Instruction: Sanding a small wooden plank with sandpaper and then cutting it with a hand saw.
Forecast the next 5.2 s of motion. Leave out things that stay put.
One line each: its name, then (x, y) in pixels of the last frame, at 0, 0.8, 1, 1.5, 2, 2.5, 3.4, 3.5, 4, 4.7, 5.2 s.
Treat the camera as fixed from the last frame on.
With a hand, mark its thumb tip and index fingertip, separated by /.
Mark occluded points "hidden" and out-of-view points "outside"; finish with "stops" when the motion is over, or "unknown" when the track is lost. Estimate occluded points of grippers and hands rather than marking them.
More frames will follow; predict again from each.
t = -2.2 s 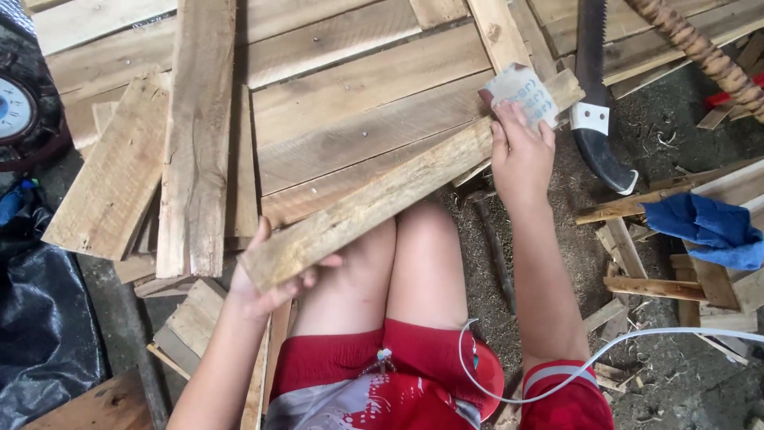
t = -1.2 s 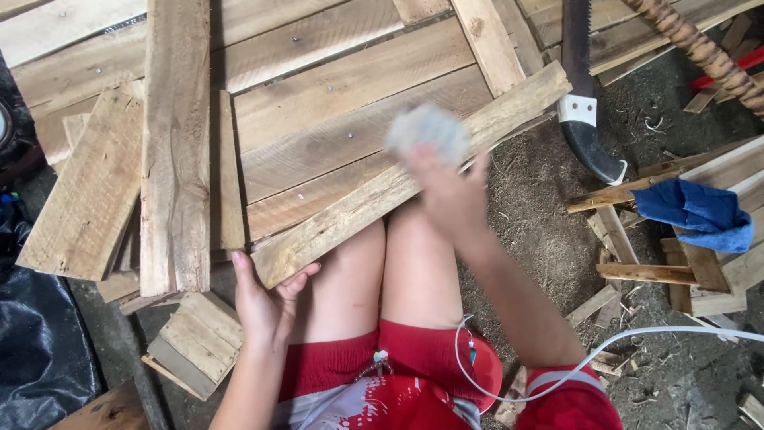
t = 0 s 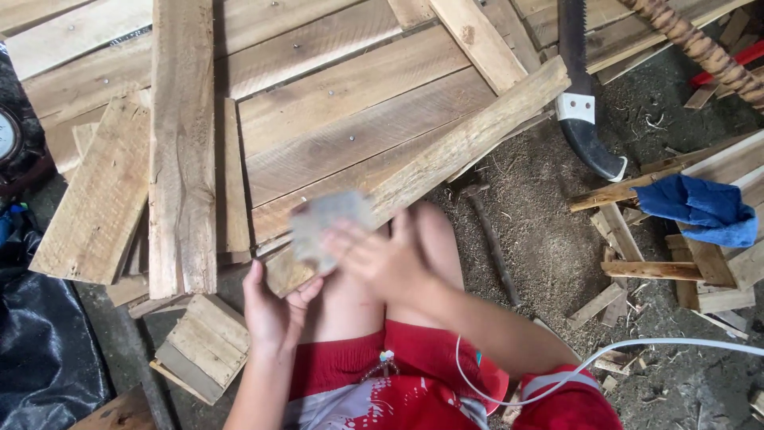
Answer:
long wooden plank: (415, 177) (414, 197) (414, 196) (422, 202) (414, 200) (416, 200) (403, 212) (397, 210) (326, 162) (175, 114) (160, 130)
red sandpaper sheet with grey backing: (331, 227) (401, 200) (541, 106) (413, 214) (525, 122) (451, 161) (533, 116) (552, 114) (556, 123) (576, 123) (584, 142)
left hand: (256, 259)/(286, 249) (279, 302)/(287, 276) (285, 305)/(292, 281) (311, 314)/(281, 243) (297, 301)/(282, 252) (303, 307)/(268, 251) (299, 321)/(276, 273) (287, 329)/(264, 280) (223, 339)/(169, 301) (185, 285)/(96, 262) (477, 144)/(505, 107)
right hand: (349, 258)/(328, 243) (419, 233)/(398, 211) (518, 141)/(522, 114) (415, 250)/(401, 235) (502, 153)/(499, 133) (455, 205)/(437, 176) (532, 148)/(533, 131) (557, 155)/(551, 134) (564, 167)/(562, 139) (582, 145)/(572, 142) (590, 163)/(577, 163)

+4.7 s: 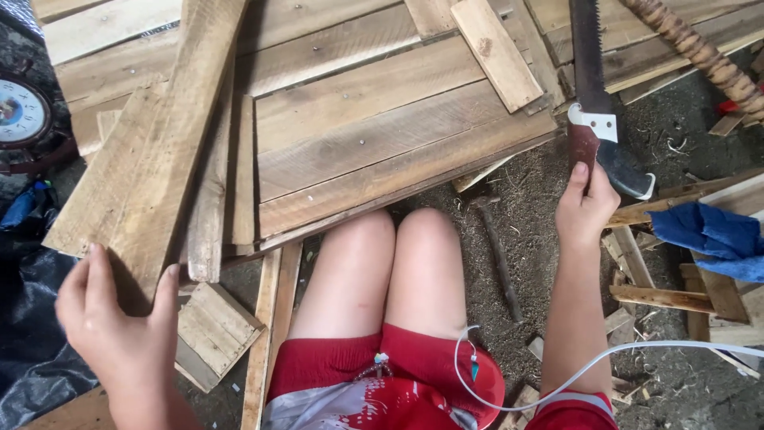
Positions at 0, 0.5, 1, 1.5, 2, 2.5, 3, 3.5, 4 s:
long wooden plank: (185, 107) (169, 127) stops
red sandpaper sheet with grey backing: (581, 141) (590, 161) (597, 177) (595, 168) (508, 140) (384, 126) (350, 166) (432, 82) (421, 124)
small grey-brown wooden plank: (532, 53) (532, 53) (518, 35) (577, 7) (353, 133) (353, 171) (362, 160) (360, 162) (359, 183)
left hand: (177, 274)/(93, 245) (475, 156)/(505, 120) (543, 99)/(543, 108) outside (285, 139)/(281, 141) (320, 196)/(327, 187) (320, 195)/(326, 185) (322, 215)/(325, 197) (347, 235)/(334, 206)
right hand: (586, 163)/(576, 160) (594, 182)/(582, 182) (600, 197)/(587, 206) (597, 193)/(583, 195) (514, 168)/(500, 165) (380, 165)/(368, 152) (362, 189)/(347, 176) (440, 117)/(435, 101) (412, 158)/(404, 145)

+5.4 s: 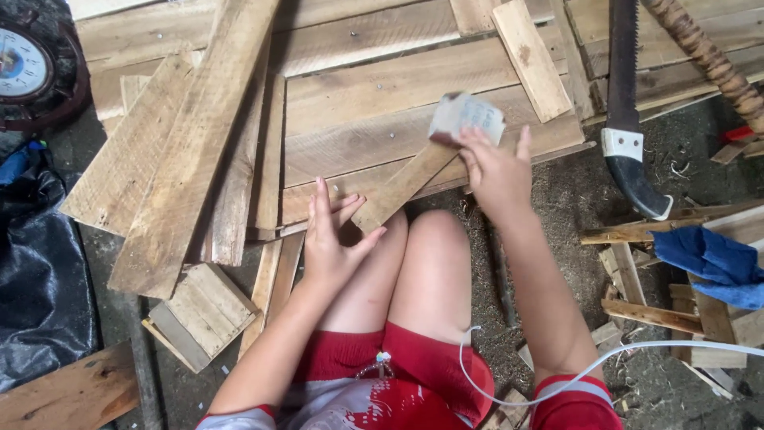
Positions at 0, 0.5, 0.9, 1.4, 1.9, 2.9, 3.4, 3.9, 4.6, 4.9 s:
red sandpaper sheet with grey backing: (466, 122) (467, 120) (486, 109) (501, 95) (349, 90) (341, 80) stops
small grey-brown wooden plank: (406, 184) (404, 185) (408, 179) (395, 185) (368, 211) (500, 167) (453, 147) (437, 147) stops
hand saw with black and white handle: (622, 50) (622, 50) (622, 50) (622, 50) (622, 50) (624, 41) (623, 40) (619, 44) (534, 88) (512, 99)
left hand: (383, 232)/(318, 183) (382, 230)/(315, 181) (381, 228)/(312, 181) (371, 227)/(297, 184) (354, 259)/(323, 220) (541, 177)/(554, 131) (497, 155)/(497, 112) (474, 159)/(459, 115) (470, 158)/(454, 127) (481, 157)/(468, 126)
right hand: (462, 161)/(447, 153) (458, 155)/(450, 141) (473, 141)/(462, 126) (514, 84)/(498, 88) (368, 60)/(377, 61) (623, 162)/(660, 152) (616, 184)/(659, 170) (603, 161)/(642, 171) (565, 225)/(534, 232) (557, 232)/(516, 238)

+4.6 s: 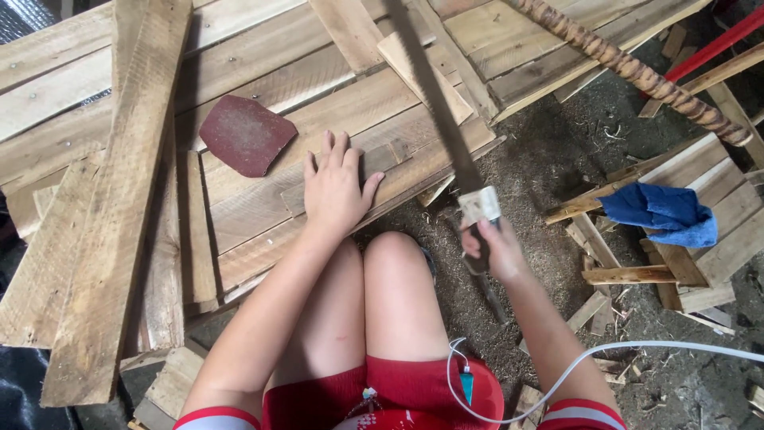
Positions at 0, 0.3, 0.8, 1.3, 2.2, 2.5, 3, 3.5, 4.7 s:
small grey-brown wooden plank: (346, 176) (352, 175) (408, 121) stops
hand saw with black and white handle: (433, 98) (416, 112) (477, 90) (465, 79) (460, 87) (473, 116) (471, 118) (461, 84) (475, 129)
left hand: (381, 177)/(360, 152) (392, 174)/(373, 149) (441, 128)/(429, 104) (443, 123)/(430, 97) (444, 122)/(426, 102) (443, 127)/(431, 101) (441, 126)/(431, 100) (442, 124)/(433, 98) (446, 118)/(431, 94)
right hand: (483, 216)/(463, 229) (480, 225)/(449, 239) (515, 207)/(487, 222) (505, 187)/(482, 204) (498, 197)/(483, 218) (516, 234)/(495, 250) (509, 229)/(492, 245) (497, 201)/(483, 213) (511, 249)/(486, 258)

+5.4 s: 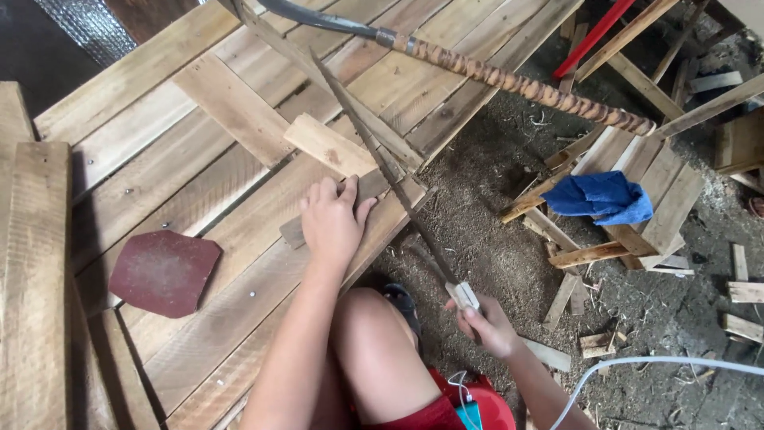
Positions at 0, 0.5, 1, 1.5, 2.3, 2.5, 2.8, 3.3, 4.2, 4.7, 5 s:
hand saw with black and white handle: (401, 197) (392, 190) (387, 174) (414, 225) (376, 155) (377, 155) (380, 160) (415, 221) (388, 179) (424, 235) (383, 173)
right hand: (464, 306)/(449, 313) (451, 294)/(435, 302) (448, 284)/(430, 291) (477, 340)/(458, 341) (437, 258)/(418, 268) (438, 259)/(419, 267) (444, 266)/(424, 275) (481, 335)/(455, 333) (457, 285)/(433, 293) (496, 353)/(468, 351) (450, 276)/(432, 285)

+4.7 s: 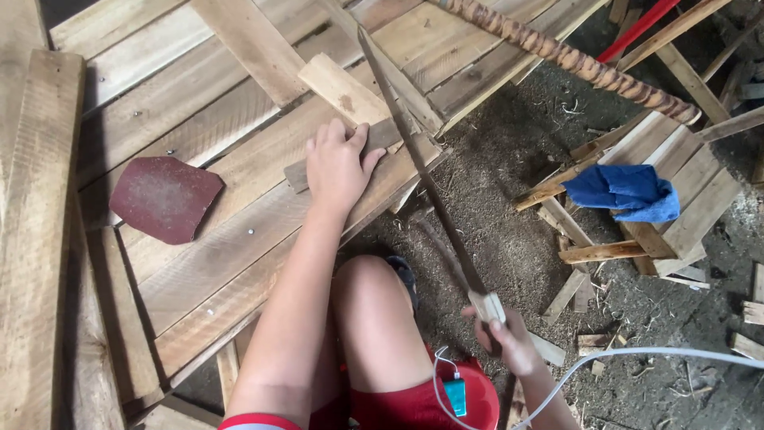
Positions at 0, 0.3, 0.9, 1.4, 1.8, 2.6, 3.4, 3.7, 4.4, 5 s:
hand saw with black and white handle: (432, 193) (397, 121) (407, 140) (433, 202) (407, 143) (407, 136) (426, 202) (416, 163) (407, 139) (431, 200)
right hand: (490, 319)/(462, 317) (453, 237)/(434, 246) (468, 259)/(439, 267) (494, 326)/(463, 321) (461, 269)/(437, 271) (458, 252)/(437, 256) (467, 334)/(443, 321) (464, 293)/(438, 286) (463, 272)/(438, 271) (480, 328)/(453, 317)

